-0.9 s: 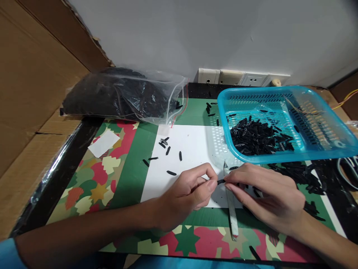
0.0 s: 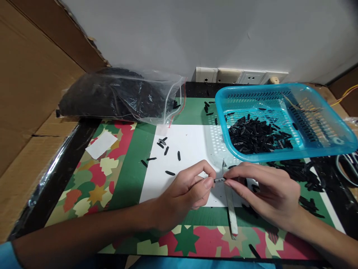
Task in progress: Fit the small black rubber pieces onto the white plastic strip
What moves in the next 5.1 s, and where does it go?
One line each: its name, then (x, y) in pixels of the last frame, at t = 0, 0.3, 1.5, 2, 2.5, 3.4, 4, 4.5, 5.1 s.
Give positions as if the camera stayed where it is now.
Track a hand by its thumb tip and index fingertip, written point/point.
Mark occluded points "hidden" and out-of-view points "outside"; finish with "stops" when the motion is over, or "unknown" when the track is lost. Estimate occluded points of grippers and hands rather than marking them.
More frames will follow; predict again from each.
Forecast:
left hand: (214, 178)/(211, 187) (214, 176)/(210, 189) (214, 174)/(209, 193) (197, 164)/(217, 186) (198, 172)/(223, 180) (216, 177)/(212, 202) (215, 175)/(207, 191) (216, 176)/(207, 192) (217, 176)/(211, 191)
right hand: (229, 182)/(225, 182) (230, 181)/(226, 183) (232, 183)/(227, 187) (246, 187)/(233, 179) (207, 238)/(193, 214) (231, 187)/(223, 189) (229, 185)/(227, 176) (230, 186)/(233, 167) (233, 184)/(244, 159)

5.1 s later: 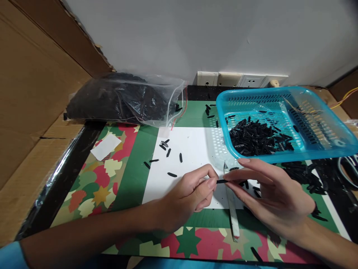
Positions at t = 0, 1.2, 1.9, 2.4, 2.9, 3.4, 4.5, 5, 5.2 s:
left hand: (218, 177)/(213, 192) (217, 176)/(212, 190) (217, 175)/(211, 190) (217, 176)/(211, 190) (214, 172)/(212, 191) (207, 166)/(216, 174) (192, 163)/(210, 166) (197, 167)/(211, 171) (203, 169)/(213, 171)
right hand: (235, 185)/(245, 161) (231, 187)/(239, 162) (233, 186)/(238, 164) (234, 187)/(236, 166) (234, 187)/(235, 167) (263, 158)/(260, 154) (197, 231)/(186, 200) (201, 212)/(191, 200) (204, 218)/(193, 206)

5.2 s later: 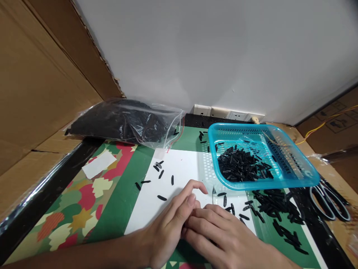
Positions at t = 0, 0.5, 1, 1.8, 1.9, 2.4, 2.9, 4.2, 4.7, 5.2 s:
small black rubber piece: hidden hidden hidden (183, 233) (185, 233) (195, 231) (193, 223) (207, 210) (208, 209) (208, 207)
small black rubber piece: hidden hidden hidden (174, 259) (174, 259) (176, 250) (177, 245) hidden hidden hidden
left hand: (196, 193)/(205, 197) (209, 211)/(215, 230) (210, 205)/(216, 220) (206, 203)/(191, 214) (203, 239)/(175, 241) (177, 266)/(165, 251) (171, 266)/(166, 254) (207, 213)/(198, 216) (207, 211)/(196, 217) (207, 208)/(196, 219)
right hand: (193, 246)/(183, 234) (189, 257)/(190, 257) outside/(188, 268) (198, 245)/(187, 233) (197, 246)/(186, 237) (207, 234)/(197, 232) (211, 230)/(198, 229) (212, 217)/(211, 205) (213, 214)/(213, 213) (214, 211)/(214, 212)

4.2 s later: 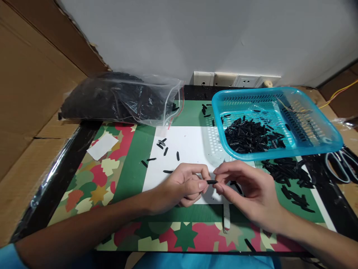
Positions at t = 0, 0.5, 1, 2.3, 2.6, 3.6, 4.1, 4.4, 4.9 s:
small black rubber piece: (211, 182) (212, 180) (212, 178) (211, 177) (211, 178) (212, 180) (212, 180) (214, 178) (215, 188)
left hand: (211, 184)/(202, 187) (211, 182)/(201, 188) (211, 179)/(201, 190) (210, 172)/(199, 195) (210, 172)/(199, 195) (209, 174)/(203, 195) (209, 175)/(204, 196) (209, 174)/(210, 194) (213, 184)/(199, 203)
right hand: (217, 187)/(215, 177) (218, 185)/(218, 183) (219, 182)/(218, 182) (219, 180)/(216, 186) (219, 181)/(217, 187) (221, 188)/(217, 188) (221, 187)/(218, 189) (222, 183)/(219, 188) (220, 193)/(220, 201)

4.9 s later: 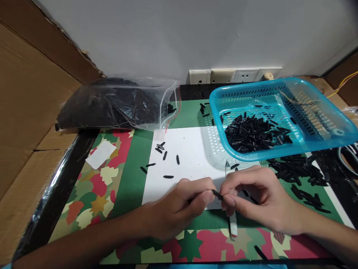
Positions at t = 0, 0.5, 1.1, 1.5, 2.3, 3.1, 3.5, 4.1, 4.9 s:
small black rubber piece: (218, 194) (216, 199) (217, 193) (217, 188) (214, 188) (214, 188) (213, 187) (213, 181) (210, 180)
left hand: (215, 191)/(202, 211) (215, 194)/(203, 213) (213, 188)/(207, 210) (211, 184)/(213, 204) (215, 189)/(214, 206) (214, 187)/(209, 206) (214, 187)/(211, 205) (216, 183)/(214, 198) (209, 181)/(212, 193)
right hand: (223, 200)/(224, 208) (221, 207)/(223, 214) (224, 200)/(223, 209) (221, 197)/(224, 199) (221, 198)/(224, 201) (226, 197)/(220, 200) (223, 198)/(217, 202) (221, 190)/(227, 208) (223, 185)/(219, 198)

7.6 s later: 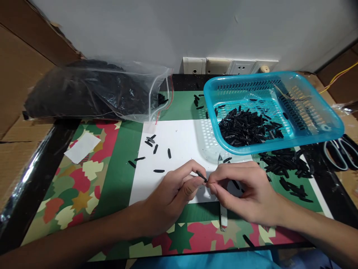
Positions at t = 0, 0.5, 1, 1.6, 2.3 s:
small black rubber piece: (202, 177) (203, 179) (203, 179) (203, 180) (204, 185)
left hand: (202, 177)/(204, 184) (202, 179)/(206, 188) (204, 177)/(205, 191) (203, 178)/(210, 190) (205, 181)/(203, 197)

